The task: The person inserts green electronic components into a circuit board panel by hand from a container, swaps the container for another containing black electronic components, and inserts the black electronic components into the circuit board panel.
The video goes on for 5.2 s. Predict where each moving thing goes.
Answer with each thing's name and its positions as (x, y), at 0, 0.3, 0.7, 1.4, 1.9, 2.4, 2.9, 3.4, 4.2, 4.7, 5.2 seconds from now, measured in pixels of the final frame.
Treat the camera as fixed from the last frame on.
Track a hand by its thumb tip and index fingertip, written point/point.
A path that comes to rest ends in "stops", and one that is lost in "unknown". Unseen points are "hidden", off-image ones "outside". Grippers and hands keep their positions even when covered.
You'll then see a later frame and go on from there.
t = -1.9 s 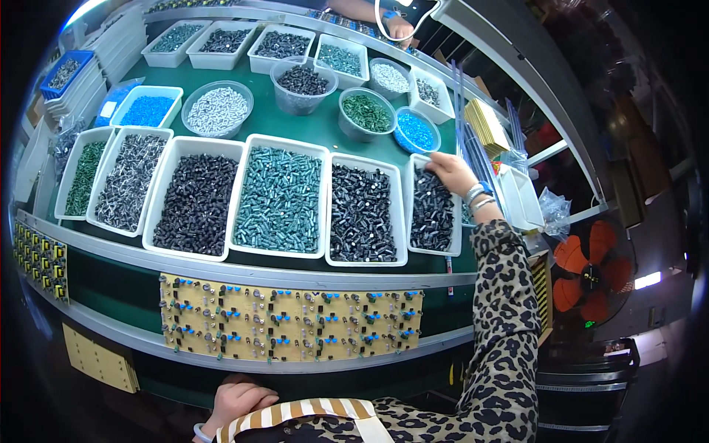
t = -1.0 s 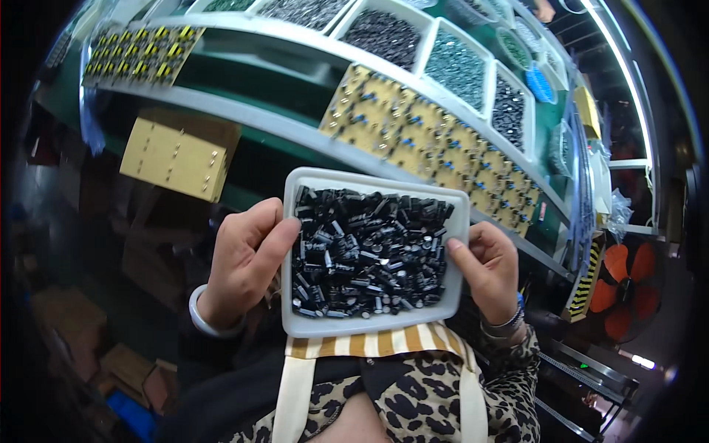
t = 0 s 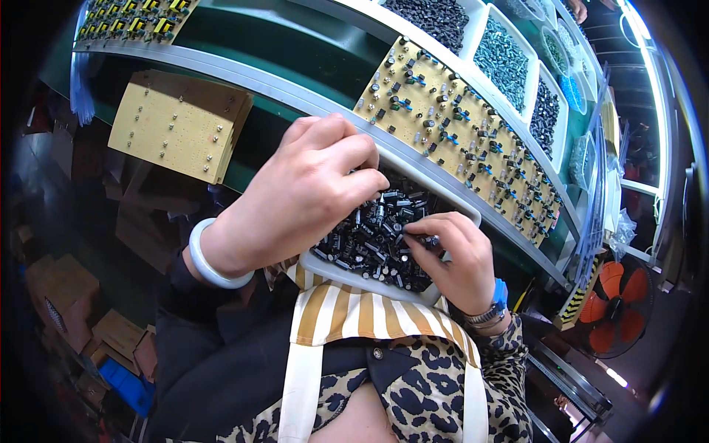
black capacitor: hidden hidden hidden (365, 117) (374, 111) (383, 106) (392, 101) stops
black capacitor: hidden hidden hidden hidden hidden (442, 197) (452, 165) (445, 138) stops
left hand: (361, 202)/(374, 186) (352, 228)/(367, 209) (363, 214)/(374, 198) (344, 125)/(356, 109) (359, 100)/(375, 92) (367, 107)/(390, 103) (387, 246)/(395, 241) (396, 227)/(409, 220) (372, 136)/(384, 121) (401, 64)/(391, 61) (399, 62)/(384, 58)
right hand: (405, 246)/(411, 226) (414, 244)/(426, 232) (410, 256)/(424, 238) (398, 213)/(387, 193) (408, 207)/(389, 184) (430, 203)/(434, 185) (455, 176)/(457, 157) (452, 154)/(456, 139) (382, 259)/(380, 236) (378, 262)/(369, 241) (381, 263)/(364, 243)

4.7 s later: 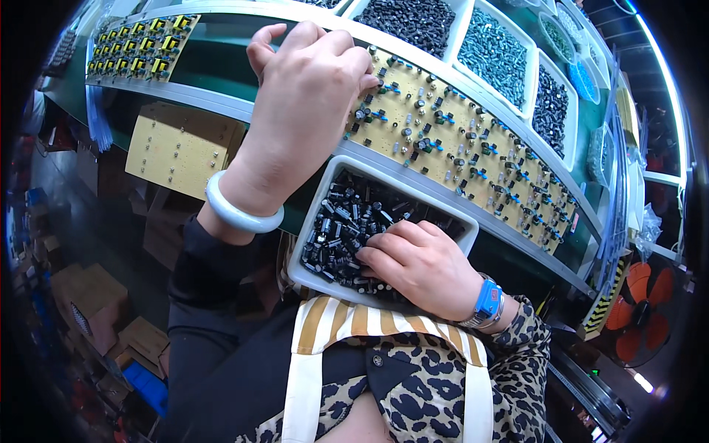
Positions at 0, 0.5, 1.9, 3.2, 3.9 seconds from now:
black capacitor: hidden hidden (422, 226) (439, 117) (433, 115)
left hand: (374, 75)/(363, 73) (372, 72)/(356, 71) (370, 213)/(388, 209) (399, 261)/(396, 254) (368, 195)/(385, 154)
right hand: (374, 274)/(364, 254) (376, 275)/(359, 256) (429, 235)/(411, 218) (447, 117)/(460, 116) (445, 117)/(465, 121)

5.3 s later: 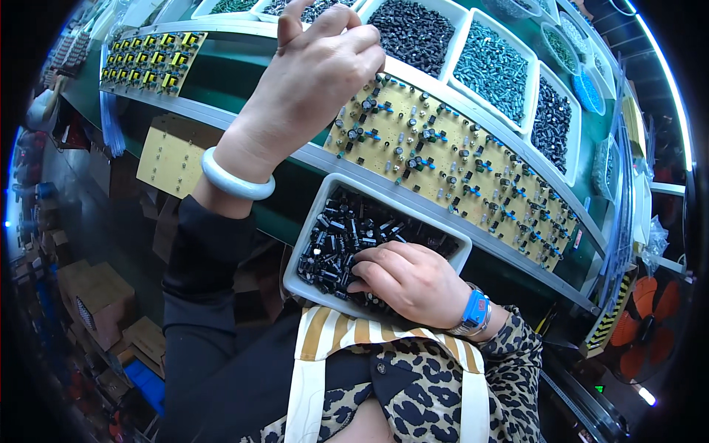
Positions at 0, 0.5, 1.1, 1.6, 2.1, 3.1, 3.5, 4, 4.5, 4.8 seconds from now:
black capacitor: hidden hidden hidden (469, 161) (439, 109) stops
black capacitor: hidden hidden hidden hidden hidden hidden hidden (458, 275) (492, 161) (480, 131)
left hand: (368, 67)/(370, 64) (368, 63)/(360, 73) (376, 63)/(363, 72) (386, 119)/(389, 112) (387, 271)/(386, 272) (420, 295)/(428, 279) (421, 260)/(427, 229) (444, 278)/(462, 267) (472, 155)/(482, 148) (465, 122)/(471, 118)
right hand: (356, 291)/(361, 272) (362, 288)/(353, 266) (372, 279)/(352, 253) (474, 178)/(470, 155) (453, 119)/(450, 103) (461, 116)/(454, 106) (452, 122)/(452, 105) (424, 296)/(429, 273) (448, 287)/(435, 271) (449, 292)/(436, 274)

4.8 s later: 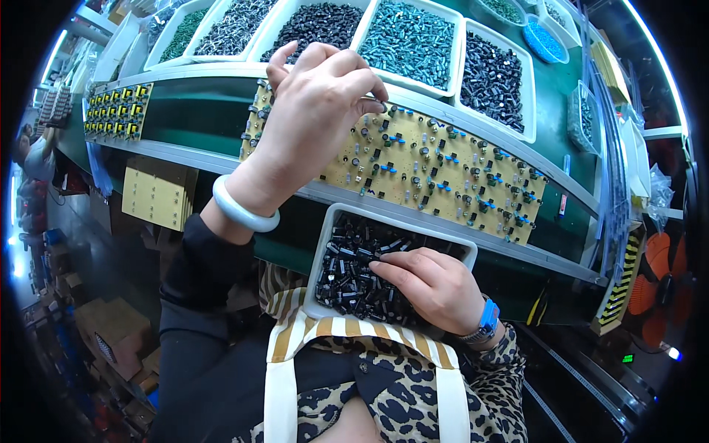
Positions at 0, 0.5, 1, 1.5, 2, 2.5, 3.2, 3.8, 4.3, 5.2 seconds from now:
black capacitor: hidden hidden (467, 190) (450, 131) stops
black capacitor: hidden hidden hidden hidden hidden (341, 189) hidden hidden (381, 140) (381, 140)
black capacitor: hidden hidden hidden hidden hidden hidden hidden hidden (455, 205) (432, 160)
left hand: (373, 101)/(376, 96) (377, 104)/(387, 99) (392, 294)/(396, 286) (406, 299)/(396, 292) (413, 303)/(418, 281) (344, 208)/(348, 183) (372, 137)/(371, 127) (376, 136)/(371, 127) (392, 294)/(401, 279) (393, 295)/(389, 288)
right hand: (399, 281)/(376, 263) (393, 279)/(379, 258) (469, 204)/(471, 184) (459, 140)/(464, 131) (458, 138)/(469, 132) (378, 294)/(374, 274) (383, 290)/(386, 276) (383, 281)/(375, 259) (457, 209)/(450, 191) (464, 176)/(456, 157)

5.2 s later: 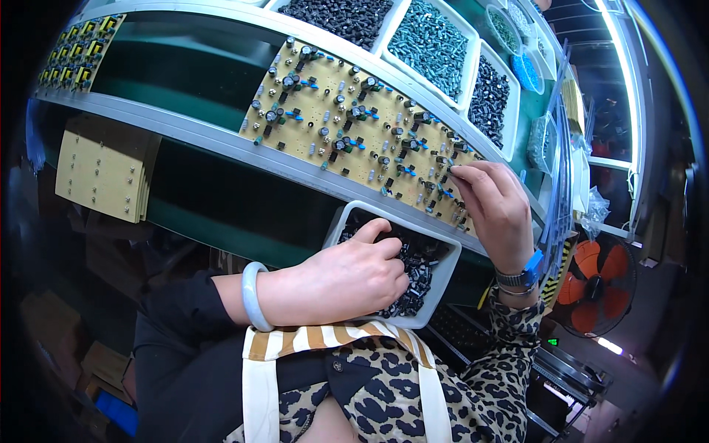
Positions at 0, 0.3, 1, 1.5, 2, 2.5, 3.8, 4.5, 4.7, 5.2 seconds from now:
black capacitor: hidden hidden (375, 208) (385, 165) hidden hidden hidden hidden hidden hidden
left hand: (382, 289)/(378, 282) (394, 288)/(401, 277) (360, 218)/(380, 196) (377, 169)/(382, 160) (379, 160)/(378, 153) (384, 187)/(376, 175) (359, 203)/(393, 184) (379, 284)/(383, 279) (377, 259)/(387, 251) (396, 235)/(414, 226)
right hand: (460, 184)/(460, 168) (461, 180)/(458, 169) (372, 289)/(355, 267) (383, 290)/(372, 273) (368, 296)/(362, 274) (371, 290)/(366, 277) (442, 210)/(450, 198) (447, 209)/(452, 192) (416, 223)/(417, 199) (376, 288)/(379, 273)

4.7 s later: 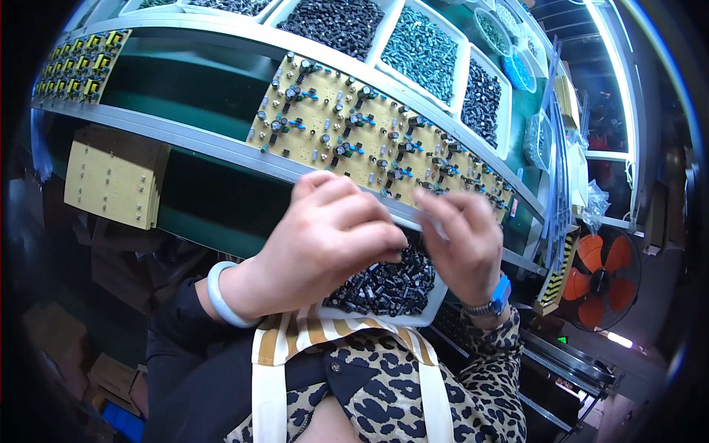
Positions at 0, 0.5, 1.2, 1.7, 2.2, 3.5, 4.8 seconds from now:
black capacitor: hidden (425, 229) (472, 211) (470, 210) (469, 210) (469, 210) hidden
black capacitor: hidden hidden hidden hidden (501, 243) (491, 223) (492, 224)
left hand: (383, 256)/(392, 248) (399, 234)/(416, 223) (446, 205)/(458, 205) (442, 208)/(455, 209) (404, 294)/(415, 286) (414, 289)/(417, 284) (471, 181)/(473, 173)
right hand: (419, 222)/(418, 199) (382, 289)/(385, 273) (411, 287)/(424, 282) (434, 281)/(444, 274) (492, 245)/(492, 236) (484, 235)/(493, 224) (417, 286)/(406, 263)

